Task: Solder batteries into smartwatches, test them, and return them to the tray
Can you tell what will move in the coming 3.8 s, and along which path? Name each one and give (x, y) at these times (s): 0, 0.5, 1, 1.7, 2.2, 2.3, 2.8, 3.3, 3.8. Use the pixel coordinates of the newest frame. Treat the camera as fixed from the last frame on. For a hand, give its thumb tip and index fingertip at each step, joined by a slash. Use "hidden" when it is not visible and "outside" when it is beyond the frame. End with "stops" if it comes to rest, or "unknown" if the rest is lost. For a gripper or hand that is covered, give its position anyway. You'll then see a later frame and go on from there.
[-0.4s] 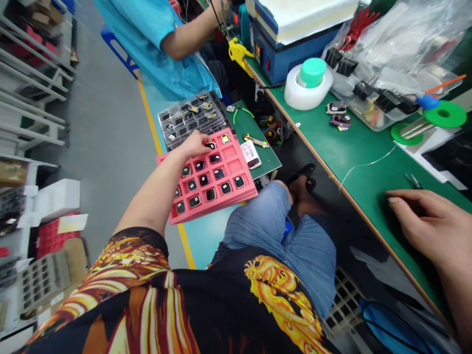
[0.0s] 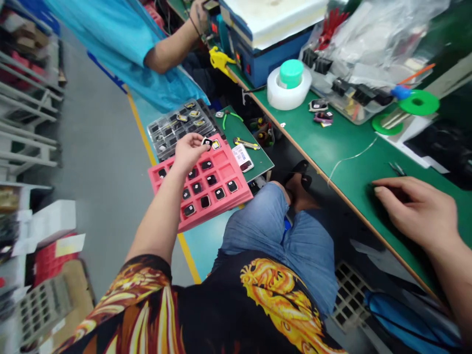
white smartwatch with black screen and yellow battery: (207, 143) (336, 193) (358, 202) (464, 173) (466, 168) (461, 169) outside outside (471, 167)
left hand: (209, 147)/(206, 141) (337, 202)/(341, 181) (361, 212)/(364, 190) (471, 176)/outside unknown
right hand: (377, 189)/(374, 183) (378, 190)/(370, 189) (376, 191)/(369, 190) (432, 172)/(456, 156) (450, 170)/(455, 172) (439, 170)/(453, 172) (457, 171)/(463, 168) (454, 171)/(461, 169) (446, 174)/(451, 173)

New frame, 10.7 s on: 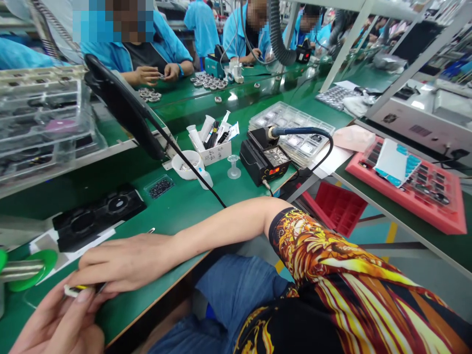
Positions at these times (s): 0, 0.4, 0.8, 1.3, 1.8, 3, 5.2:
white smartwatch with black screen and yellow battery: (81, 290) (72, 298) (72, 293) (70, 295) (68, 296) (68, 294) hidden
right hand: (98, 275)/(71, 286) (96, 283)/(72, 287) (92, 296)/(73, 285) (92, 298)/(69, 288) (90, 296)/(64, 290) (90, 294)/(71, 284) unknown

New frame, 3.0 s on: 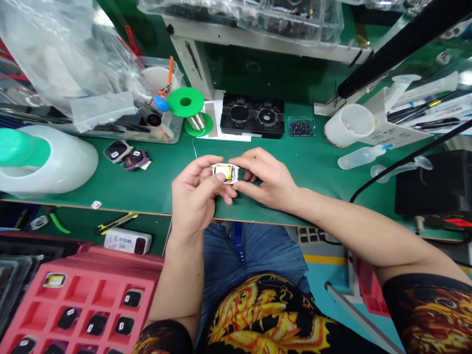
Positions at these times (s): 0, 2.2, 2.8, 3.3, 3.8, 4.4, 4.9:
white smartwatch with black screen and yellow battery: (225, 173) hidden hidden (232, 168) (234, 173) (235, 176) (233, 178)

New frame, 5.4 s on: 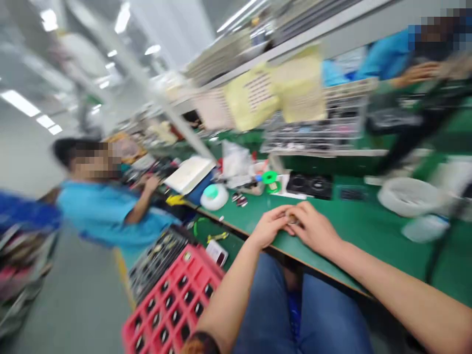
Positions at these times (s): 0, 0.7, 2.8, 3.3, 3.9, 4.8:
white smartwatch with black screen and yellow battery: (292, 219) hidden (284, 214) (284, 214) (283, 214) (287, 215)
left hand: (294, 219)/(296, 208) (290, 218)/(291, 206) (284, 220)/(282, 213) (291, 221)/(291, 210) (287, 219)/(294, 206) (290, 222)/(291, 208)

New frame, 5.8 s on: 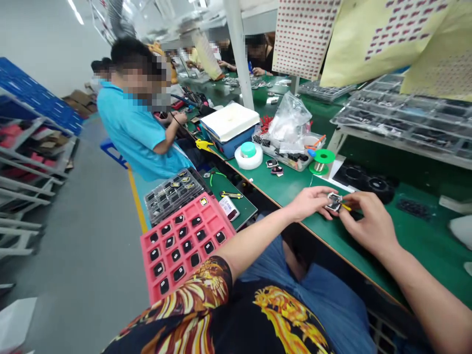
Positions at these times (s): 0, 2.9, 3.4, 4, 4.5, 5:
white smartwatch with black screen and yellow battery: (334, 203) (341, 225) stops
white wiping cloth: hidden (410, 297) (392, 321) (359, 300) (372, 309) (360, 302)
left hand: (335, 199)/(343, 193) (336, 254)/(351, 230) (351, 297)/(363, 280) (357, 290)/(349, 288) (384, 301)/(359, 298) (358, 294)/(356, 294)
right hand: (344, 205)/(342, 198) (389, 277)/(390, 274) (380, 332)/(380, 332) (369, 303)/(367, 305) (383, 330)/(371, 324) (372, 296)/(362, 293)

